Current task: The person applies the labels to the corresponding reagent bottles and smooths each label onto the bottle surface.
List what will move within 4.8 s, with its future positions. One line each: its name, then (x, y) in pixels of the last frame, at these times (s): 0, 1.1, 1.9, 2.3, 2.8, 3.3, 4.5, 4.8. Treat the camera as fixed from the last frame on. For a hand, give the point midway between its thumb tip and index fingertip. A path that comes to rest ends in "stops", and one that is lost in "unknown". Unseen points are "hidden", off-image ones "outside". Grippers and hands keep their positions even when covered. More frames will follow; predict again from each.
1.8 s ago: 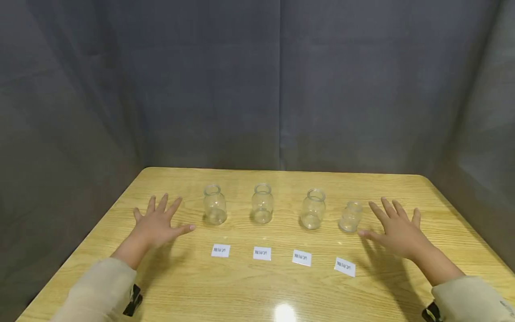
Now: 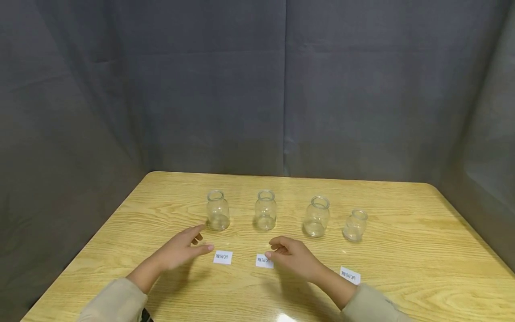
white printed label: (223, 258) (223, 258) (222, 258) (220, 256) (221, 256) (221, 256) (230, 243) (234, 240)
left hand: (214, 230) (219, 247) (222, 251) (221, 251) (220, 252) (221, 251) (228, 237) (232, 235)
right hand: (269, 244) (239, 245) (231, 249) (229, 247) (229, 245) (231, 245) (236, 242) (240, 239)

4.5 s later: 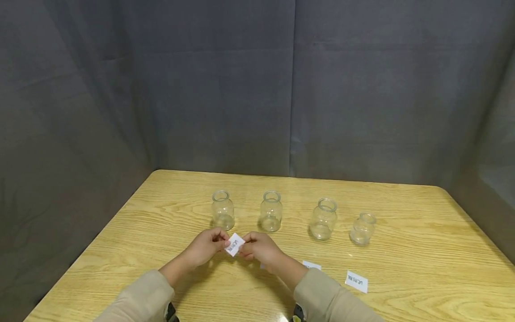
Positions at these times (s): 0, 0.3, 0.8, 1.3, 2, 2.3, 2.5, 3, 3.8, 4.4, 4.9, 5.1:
white printed label: (234, 244) (238, 241) (244, 240) (247, 245) (251, 247) (253, 245) (254, 246) (254, 248) (254, 250) (253, 251) (253, 247) (252, 247)
left hand: (233, 238) (237, 236) (241, 239) (243, 236) (246, 236) stops
right hand: (241, 243) (245, 241) (249, 234) (251, 235) (252, 235) (252, 236) (253, 236) (253, 237) (254, 240) (253, 241) (259, 235) (259, 236)

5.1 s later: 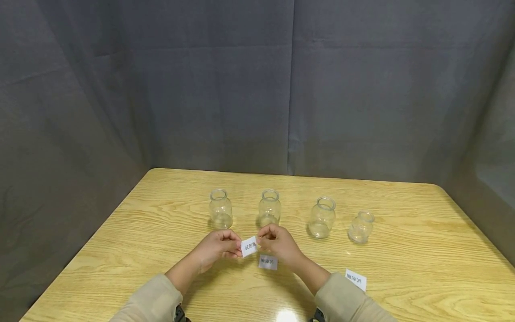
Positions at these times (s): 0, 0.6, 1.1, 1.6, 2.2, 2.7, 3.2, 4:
right hand: (258, 235) (249, 241) (249, 243) stops

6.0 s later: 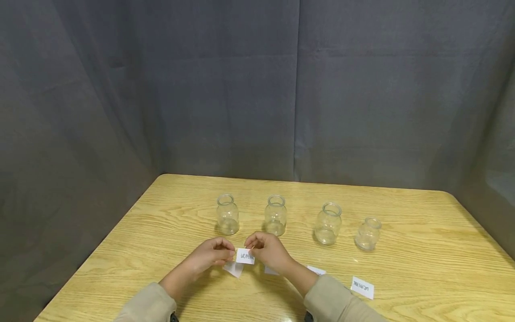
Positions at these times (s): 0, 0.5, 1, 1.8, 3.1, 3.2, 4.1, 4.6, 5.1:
white printed label: (245, 256) (242, 249) (236, 242) (230, 232) (227, 224) stops
left hand: (236, 247) (238, 242) (233, 236) (226, 228) (223, 221) stops
right hand: (249, 244) (247, 237) (244, 233) (239, 225) (235, 219) stops

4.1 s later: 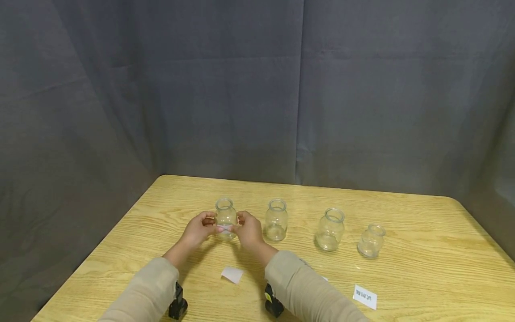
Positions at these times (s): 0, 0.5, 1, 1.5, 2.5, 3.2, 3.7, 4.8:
left hand: (224, 217) (224, 219) (224, 221) (223, 220) (219, 226) (231, 235) (249, 242) (269, 260)
right hand: (235, 217) (235, 218) (235, 220) (236, 219) (242, 230) (254, 242) (266, 246) (279, 269)

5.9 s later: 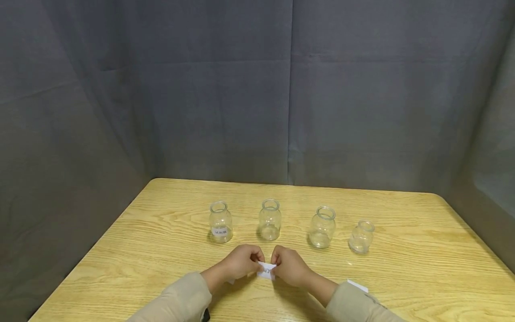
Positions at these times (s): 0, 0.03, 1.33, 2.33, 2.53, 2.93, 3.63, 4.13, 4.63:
white printed label: (266, 270) (266, 270) (271, 259) (270, 260) (270, 261) (269, 254) (269, 256) stops
left hand: (264, 261) (264, 260) (263, 249) (262, 250) (262, 250) (263, 247) (268, 247) (268, 249) (263, 248)
right hand: (273, 262) (273, 262) (274, 249) (272, 249) (272, 249) (278, 245) (268, 252) (271, 253) (273, 253)

